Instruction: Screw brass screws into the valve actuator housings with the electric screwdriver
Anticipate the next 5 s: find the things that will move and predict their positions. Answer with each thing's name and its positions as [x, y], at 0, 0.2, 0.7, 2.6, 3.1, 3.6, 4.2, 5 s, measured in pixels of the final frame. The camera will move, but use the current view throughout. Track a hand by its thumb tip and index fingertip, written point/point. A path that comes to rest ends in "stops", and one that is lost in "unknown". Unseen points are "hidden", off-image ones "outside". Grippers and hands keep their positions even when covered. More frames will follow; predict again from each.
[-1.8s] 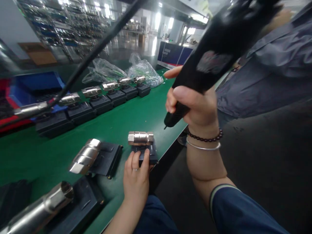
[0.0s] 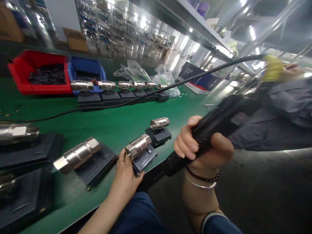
black electric screwdriver: [212, 130] [203, 155] [172, 153] [151, 109] [145, 106] [128, 110] [102, 116] [151, 126]
steel valve with dark actuator housing: [140, 153] [144, 154] [146, 153] [147, 161] [145, 159] [140, 160] [140, 160] [135, 149]
left hand: [139, 168]/[131, 148] [141, 173]/[133, 151] [145, 174]/[137, 151] [150, 186]/[143, 161] [144, 184]/[143, 158] [148, 181]/[138, 156] [148, 184]/[137, 155] [135, 173]/[134, 155]
right hand: [222, 137]/[196, 126] [225, 167]/[196, 140] [194, 165]/[168, 143] [159, 100]/[153, 100] [154, 107]/[143, 100] unknown

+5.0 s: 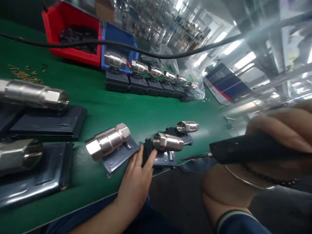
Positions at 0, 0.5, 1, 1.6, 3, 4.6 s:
black electric screwdriver: [238, 142] [284, 165] [268, 159] [257, 165] hidden [176, 110]
steel valve with dark actuator housing: [163, 149] [164, 147] [165, 147] [166, 146] [161, 142] [161, 142]
left hand: [149, 169]/[154, 153] [173, 168]/[174, 159] [173, 167]/[174, 160] [172, 167]/[174, 160] [117, 173]/[100, 164] [117, 166]/[105, 144]

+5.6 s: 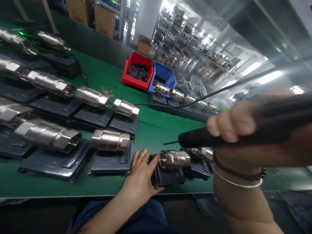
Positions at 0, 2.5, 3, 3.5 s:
black electric screwdriver: [258, 125] hidden [225, 208] outside
steel valve with dark actuator housing: [171, 166] [171, 167] [171, 168] [184, 157]
left hand: [158, 188]/[160, 156] [163, 192]/[160, 155] [163, 192]/[160, 155] [162, 174]/[168, 164]

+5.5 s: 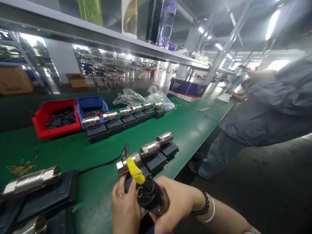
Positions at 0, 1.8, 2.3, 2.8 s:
black electric screwdriver: [150, 195] [126, 156] [133, 152] [132, 150]
right hand: outside/[155, 213] [119, 145]/[118, 146] [127, 141]/[127, 143] [128, 142]/[126, 143]

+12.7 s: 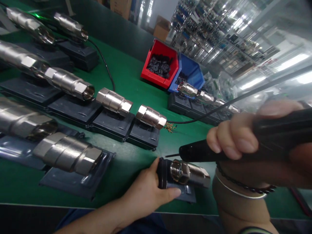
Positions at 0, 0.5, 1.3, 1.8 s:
black electric screwdriver: [258, 136] [243, 129] [246, 127] [258, 134]
left hand: [177, 192]/[165, 159] [175, 190]/[168, 162] [163, 166]/[163, 158] [164, 172]/[157, 154]

